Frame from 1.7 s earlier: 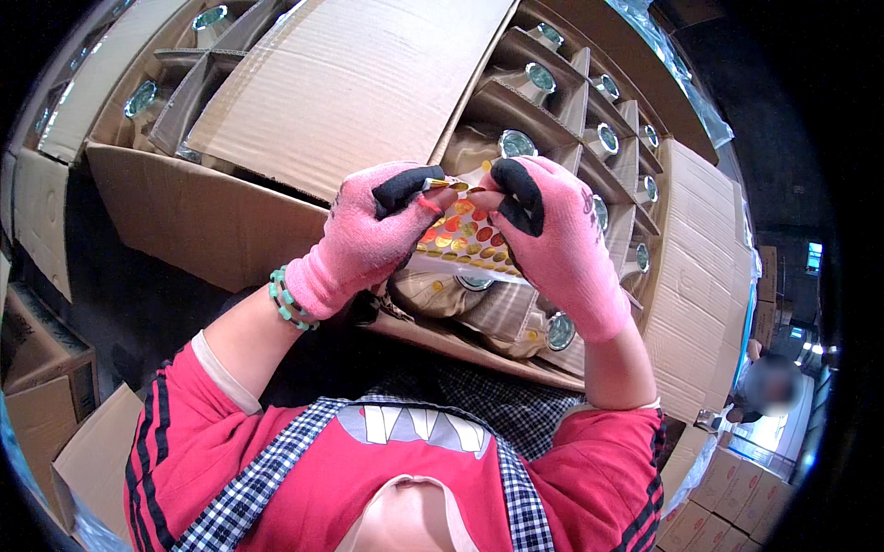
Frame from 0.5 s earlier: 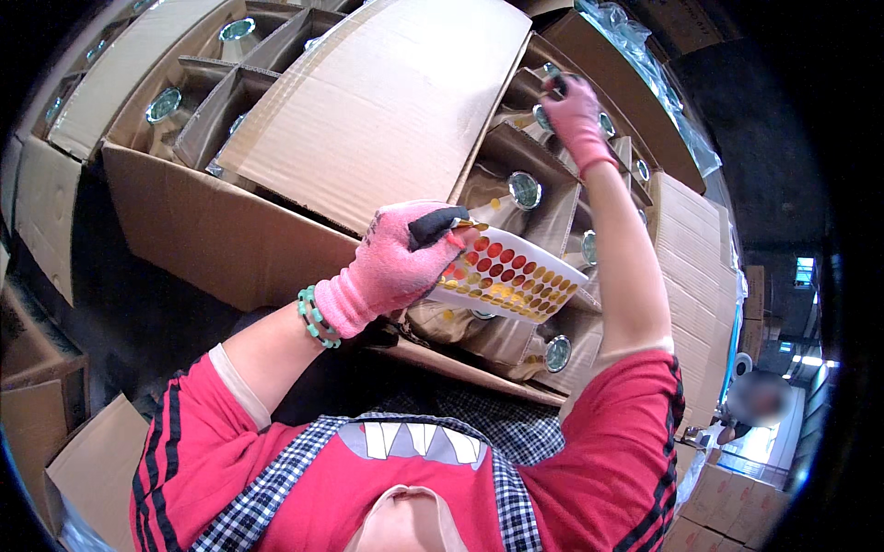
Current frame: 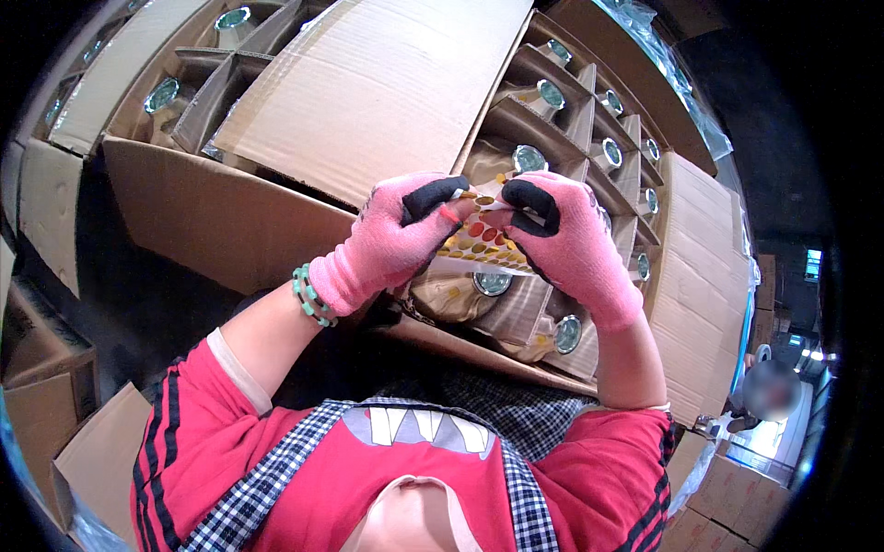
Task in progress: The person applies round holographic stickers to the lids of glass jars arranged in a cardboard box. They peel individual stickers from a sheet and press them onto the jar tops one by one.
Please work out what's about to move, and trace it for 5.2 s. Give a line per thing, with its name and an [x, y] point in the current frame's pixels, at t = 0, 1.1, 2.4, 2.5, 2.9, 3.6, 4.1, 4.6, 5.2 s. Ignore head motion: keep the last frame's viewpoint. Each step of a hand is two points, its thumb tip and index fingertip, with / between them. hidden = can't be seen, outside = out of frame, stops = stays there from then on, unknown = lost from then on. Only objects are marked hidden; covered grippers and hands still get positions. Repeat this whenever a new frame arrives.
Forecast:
sheet of round holographic stickers: [483, 237] [500, 287] [433, 278] [452, 267] [543, 130] [548, 144] [550, 146] [560, 153] [563, 149]
left hand: [468, 212]/[468, 200] [447, 243]/[452, 231] [386, 223]/[381, 212] [400, 207]/[396, 199] [506, 75]/[505, 74] [538, 99]/[545, 98] [547, 101]/[548, 99] [546, 114]/[550, 107] [543, 109]/[544, 107]
right hand: [498, 219]/[508, 202] [673, 173]/[672, 174] [630, 136]/[640, 138] [631, 138]/[641, 139] [639, 138]/[646, 128] [575, 136]/[582, 135] [578, 138]/[584, 136] [569, 111]/[577, 97] [594, 73]/[598, 67]

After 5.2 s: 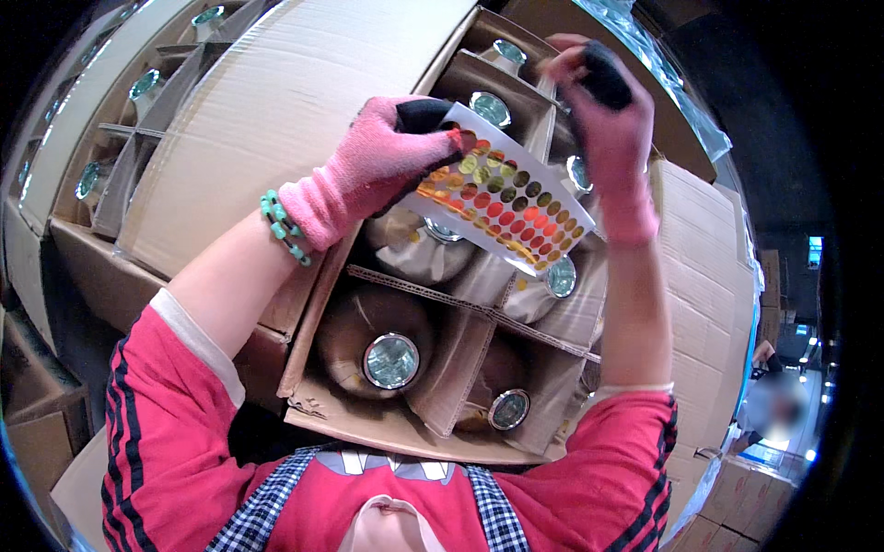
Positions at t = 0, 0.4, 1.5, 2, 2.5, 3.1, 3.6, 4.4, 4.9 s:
sheet of round holographic stickers: [504, 193] [499, 197] [519, 189] [520, 182] [515, 200] [515, 191] [512, 190] [496, 229] [502, 217]
left hand: [469, 142]/[476, 137] [479, 152]/[474, 148] [476, 162]/[480, 146] [455, 142]/[468, 129] [459, 133]/[481, 117] [454, 122]/[477, 115] [455, 123]/[475, 112] [483, 165]/[497, 158] [480, 145]/[486, 139]
right hand: [552, 79]/[556, 69] [572, 107]/[573, 96] [603, 220]/[607, 194] [596, 230]/[606, 187] [611, 217]/[613, 187] [625, 196]/[632, 180] [628, 196]/[629, 188] [493, 63]/[491, 35] [607, 156]/[627, 130]

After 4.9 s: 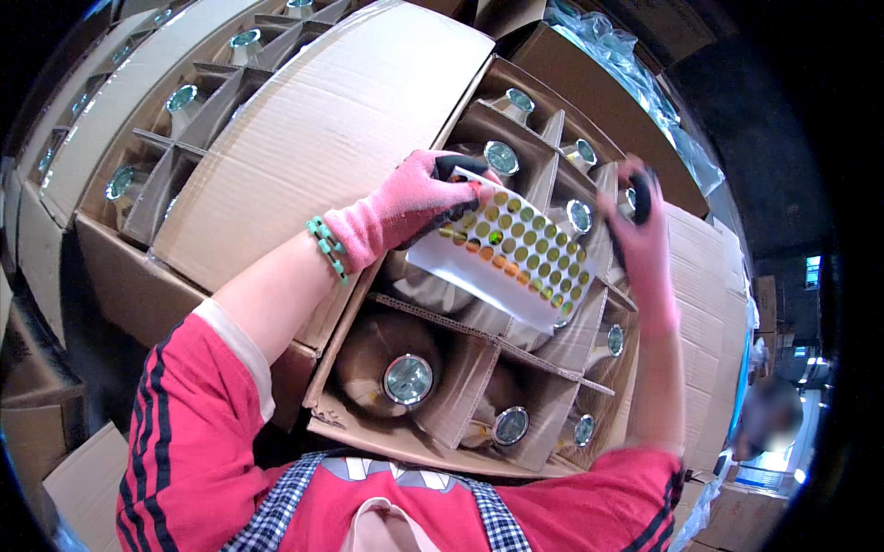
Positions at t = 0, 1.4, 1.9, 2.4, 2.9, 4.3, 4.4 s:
sheet of round holographic stickers: [508, 255] [430, 430] [443, 377] [327, 226] [322, 269] [77, 260] [83, 262]
large cardboard box flap: [315, 149] [518, 174] [516, 188] stops
left hand: [493, 193]/[498, 186] [455, 310]/[449, 282] [357, 293]/[408, 282] [268, 185]/[299, 183] [268, 226]/[307, 230] [42, 247]/[53, 244] [49, 243]/[60, 242]
right hand: [602, 201]/[621, 176] [525, 454]/[545, 436] [537, 505]/[568, 426] [374, 421]/[432, 341] [372, 429]/[434, 367] [355, 421]/[398, 360] [337, 423]/[380, 357]

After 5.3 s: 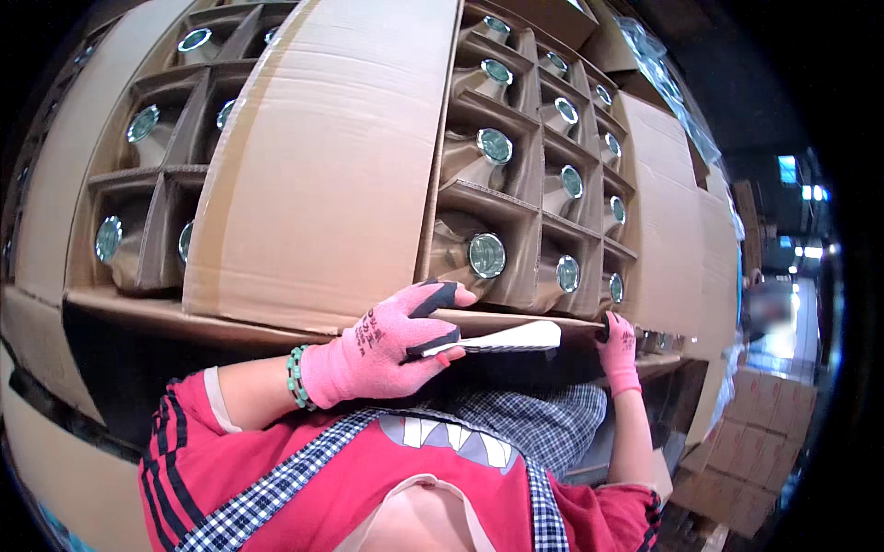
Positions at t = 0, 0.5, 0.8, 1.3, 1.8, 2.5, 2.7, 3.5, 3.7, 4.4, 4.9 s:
sheet of round holographic stickers: [497, 338] [501, 334] [490, 292] [564, 329] [560, 356] [556, 366] [552, 367] stops
left hand: [455, 352]/[455, 341] [448, 337]/[445, 331] [433, 300]/[434, 283] [561, 341]/[545, 315] [533, 350]/[534, 325] [524, 321]/[529, 308] [525, 324]/[531, 309] [519, 329]/[533, 321] stops
right hand: [596, 339]/[607, 313] [593, 343]/[602, 320] [587, 338]/[599, 315] [595, 341]/[611, 312] [588, 375]/[601, 359] [604, 356]/[613, 338] [604, 357]/[614, 345] [600, 301]/[605, 294] [598, 293]/[602, 284] [595, 357]/[605, 348] [602, 344]/[612, 338]

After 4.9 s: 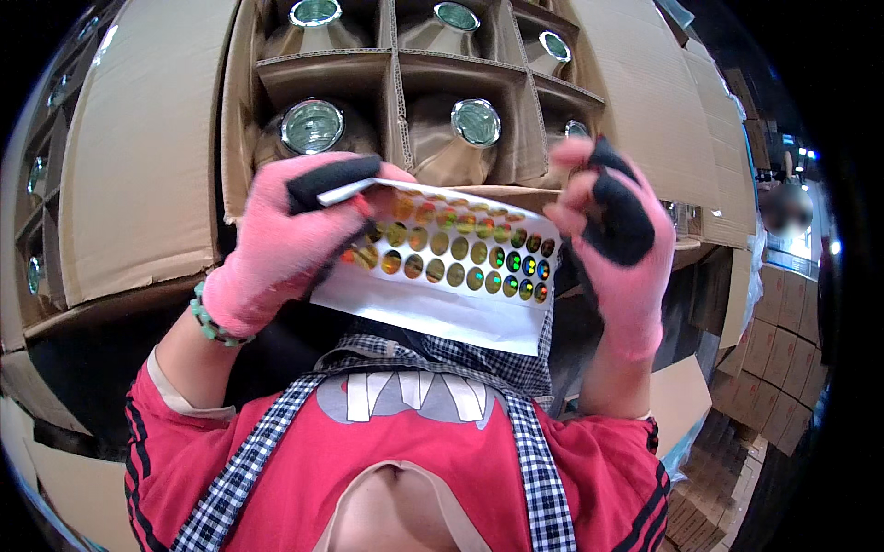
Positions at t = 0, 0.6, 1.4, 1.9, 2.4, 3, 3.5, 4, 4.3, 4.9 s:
sheet of round holographic stickers: [442, 262] [461, 305] [452, 243] [439, 229] [488, 337] [446, 235] [451, 229] [445, 228] [444, 220] [455, 205]
left hand: [381, 209]/[405, 186] [408, 262]/[449, 246] [384, 195]/[405, 166] [381, 189]/[402, 161] [460, 326]/[478, 306] [394, 204]/[418, 174] [394, 186]/[412, 165] [381, 182]/[393, 152] [374, 172]/[390, 148] [380, 167]/[395, 145]
right hand: [547, 211]/[561, 197] [468, 132]/[454, 100] [546, 216]/[557, 186] [542, 205]/[562, 183] [311, 152]/[300, 136] [506, 204]/[516, 140] [558, 215]/[571, 184] [546, 188]/[553, 158] [558, 174]/[561, 149] [548, 55]/[546, 43]

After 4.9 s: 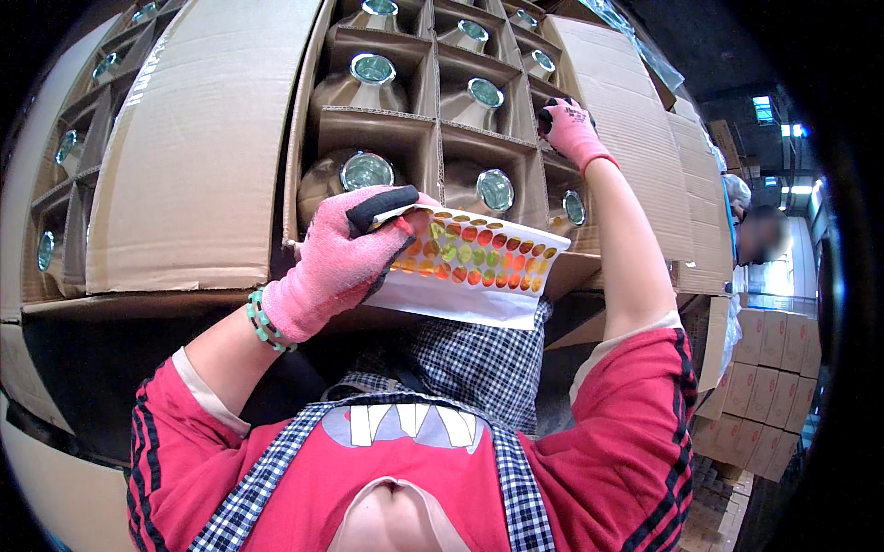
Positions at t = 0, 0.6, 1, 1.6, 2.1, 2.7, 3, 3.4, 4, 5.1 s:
sheet of round holographic stickers: [470, 262] [459, 256] [453, 253] [449, 246] [462, 246] [465, 252] [452, 234] [443, 236] [463, 260] [418, 206]
left hand: [412, 225]/[425, 208] [413, 221]/[420, 199] [411, 219]/[421, 196] [407, 206]/[416, 193] [408, 206]/[420, 194] [422, 211]/[434, 200] [408, 197]/[415, 184] [401, 197]/[409, 184] [427, 226]/[443, 213] [378, 170]/[392, 151]
right hand: [547, 128]/[547, 116] [517, 214]/[533, 185] [513, 220]/[524, 205] [503, 216]/[504, 189] [510, 120]/[513, 114] [479, 91]/[486, 71] [484, 179]/[498, 155] [485, 216]/[480, 188] [371, 94]/[375, 78] [418, 162]/[439, 126]

